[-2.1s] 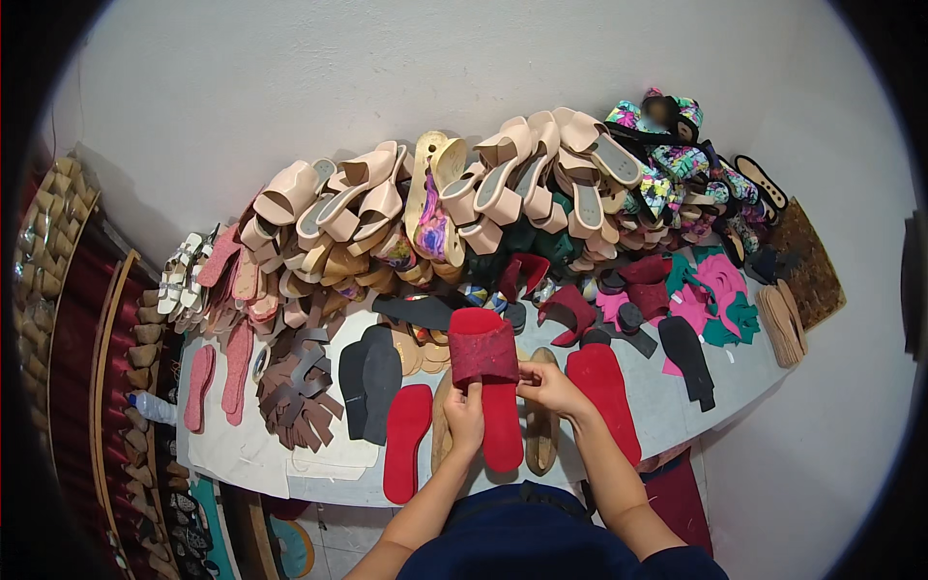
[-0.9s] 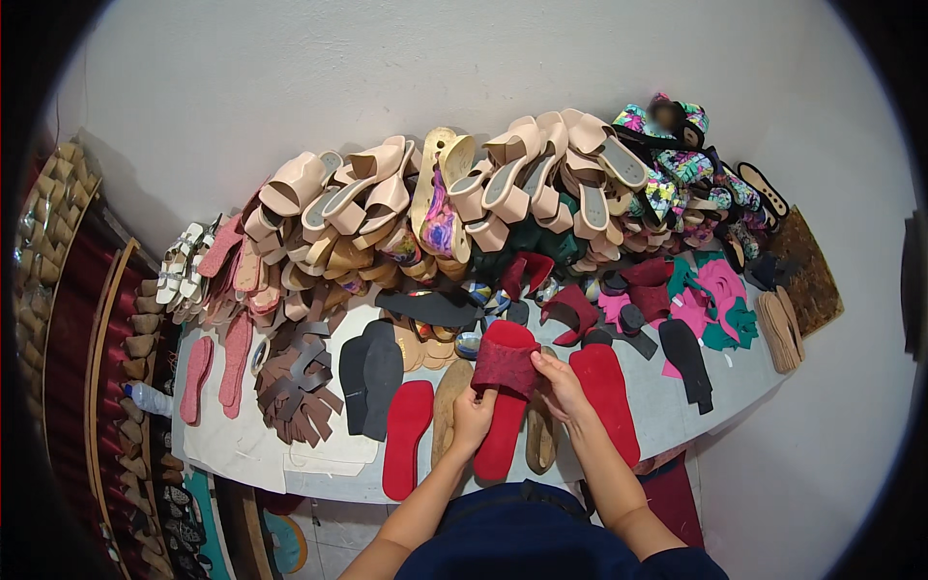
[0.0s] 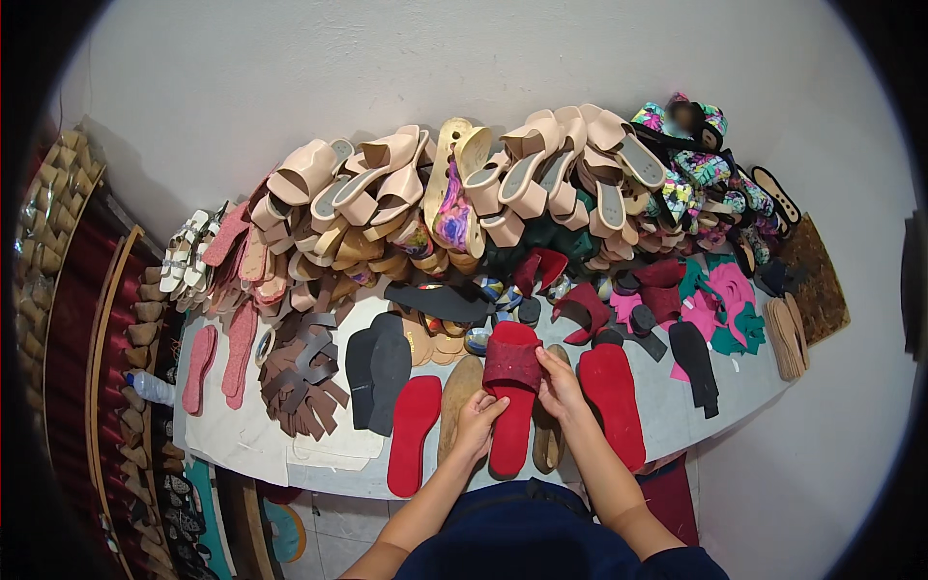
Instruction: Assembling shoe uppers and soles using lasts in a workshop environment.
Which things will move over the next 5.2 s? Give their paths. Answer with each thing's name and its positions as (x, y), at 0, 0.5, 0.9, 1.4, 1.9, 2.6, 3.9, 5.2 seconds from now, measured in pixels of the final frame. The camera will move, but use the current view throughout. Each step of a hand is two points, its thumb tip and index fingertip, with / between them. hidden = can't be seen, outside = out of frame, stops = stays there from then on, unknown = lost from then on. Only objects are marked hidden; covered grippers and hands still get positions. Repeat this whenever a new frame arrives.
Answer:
red slide sandal with maroon strap: (510, 397) (505, 383) (485, 386) (501, 422) (497, 399) (490, 401) (312, 406) (344, 382)
black outsole: (358, 377) (358, 377) (358, 377) (358, 377) (358, 377) (358, 377) (350, 386) (327, 375)
left hand: (504, 402)/(500, 388) (518, 398)/(505, 373) (482, 385)/(497, 381) (474, 388)/(512, 393) (470, 384)/(515, 398) (462, 390)/(508, 395) (285, 403)/(320, 397) (318, 373)/(365, 371)
right hand: (542, 349)/(531, 345) (528, 366)/(513, 351) (509, 380)/(486, 365) (503, 340)/(503, 322) (525, 329)/(520, 316) (503, 347)/(505, 329) (360, 348)/(370, 339) (355, 299)/(368, 312)

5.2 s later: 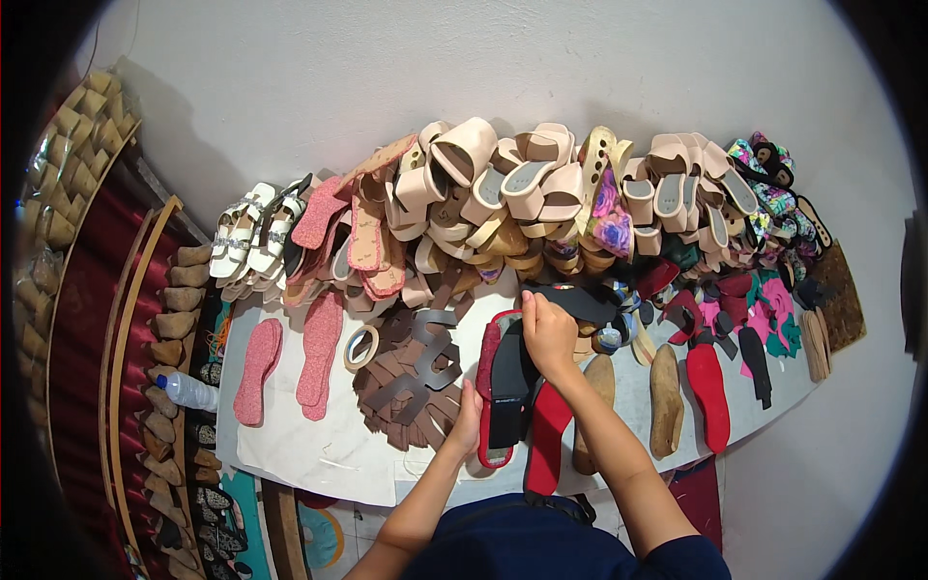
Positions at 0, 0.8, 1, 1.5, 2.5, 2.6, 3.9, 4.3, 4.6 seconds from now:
red slide sandal with maroon strap: (489, 386) (490, 383) (488, 384) (491, 387) (509, 392) (514, 391) (616, 383) (626, 381) (612, 397)
black outsole: (510, 381) (514, 373) (513, 374) (516, 376) (532, 385) (537, 386) hidden hidden (634, 371)
wooden shoe last: (666, 400) (666, 400) (666, 400) (666, 400) (666, 400) (666, 400) (681, 407) (723, 380) (723, 380)
left hand: (461, 378)/(506, 373) (528, 402)/(516, 373) (529, 402)/(516, 375) (522, 409)/(520, 389) (508, 451)/(524, 407) (510, 451)/(526, 409) (596, 437)/(614, 396) (613, 436)/(627, 395) (607, 455)/(611, 415)
right hand: (525, 297)/(532, 312) (528, 286)/(531, 298) (526, 282)/(528, 295) (510, 286)/(519, 316) (540, 293)/(539, 317) (547, 293)/(543, 319) (662, 380)/(665, 365) (633, 365)/(633, 342) (602, 348)/(592, 332)

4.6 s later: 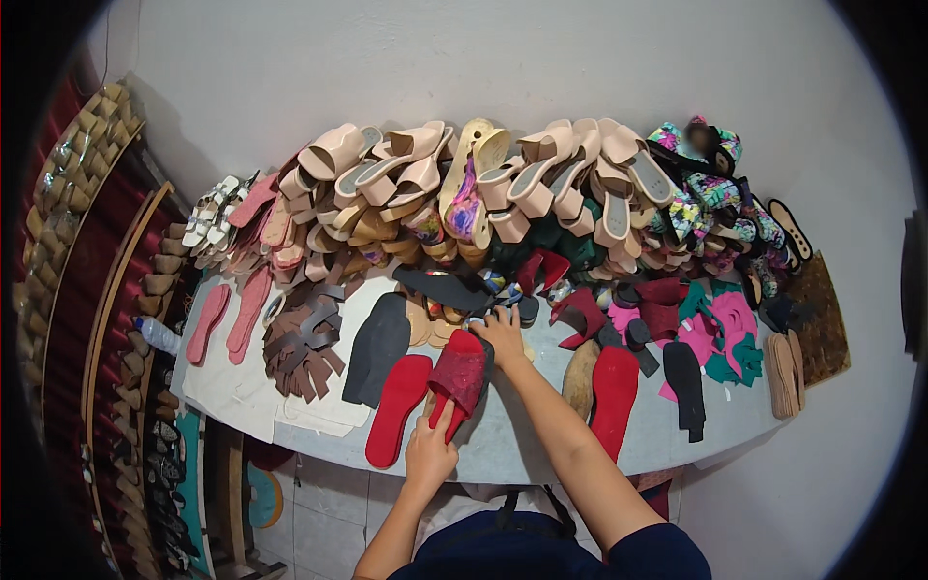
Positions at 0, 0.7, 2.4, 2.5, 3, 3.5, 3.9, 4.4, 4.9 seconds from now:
red slide sandal with maroon strap: (455, 384) (437, 387) (510, 415) (510, 417) (517, 409) (526, 346) (515, 412) (501, 442) (518, 387)
black outsole: (486, 362) (471, 392) hidden hidden hidden hidden hidden hidden hidden
left hand: (446, 444)/(449, 401) (442, 445)/(433, 401) (479, 362)/(496, 349) (484, 366)/(499, 354) (512, 434)/(513, 418) (508, 397)/(511, 394) (503, 458)/(496, 455) (481, 485)/(477, 482) (504, 430)/(498, 429)
right hand: (482, 341)/(474, 323) (486, 363)/(484, 348) (532, 375)/(532, 352) (534, 376)/(532, 356) (550, 355)/(539, 354) (550, 277)/(544, 287) (528, 349)/(519, 353) (518, 377)/(512, 383) (532, 332)/(529, 325)

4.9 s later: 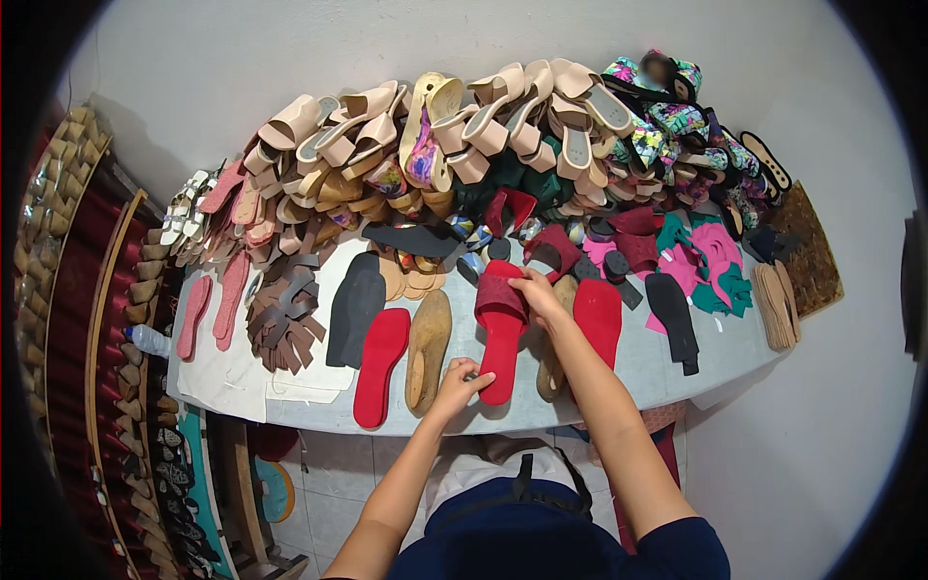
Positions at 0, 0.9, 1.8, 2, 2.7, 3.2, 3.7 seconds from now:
left hand: (492, 375)/(486, 376) (496, 390)/(485, 388) (496, 392)/(486, 387) (496, 391)/(488, 387) (482, 402)/(489, 391) (488, 396)/(483, 395) (496, 394)/(498, 397)
right hand: (510, 273)/(507, 268) (510, 291)/(507, 282) (512, 298)/(518, 288) (508, 307)/(521, 293) (475, 372)/(475, 344) (503, 391)/(520, 374) (500, 396)/(505, 381)

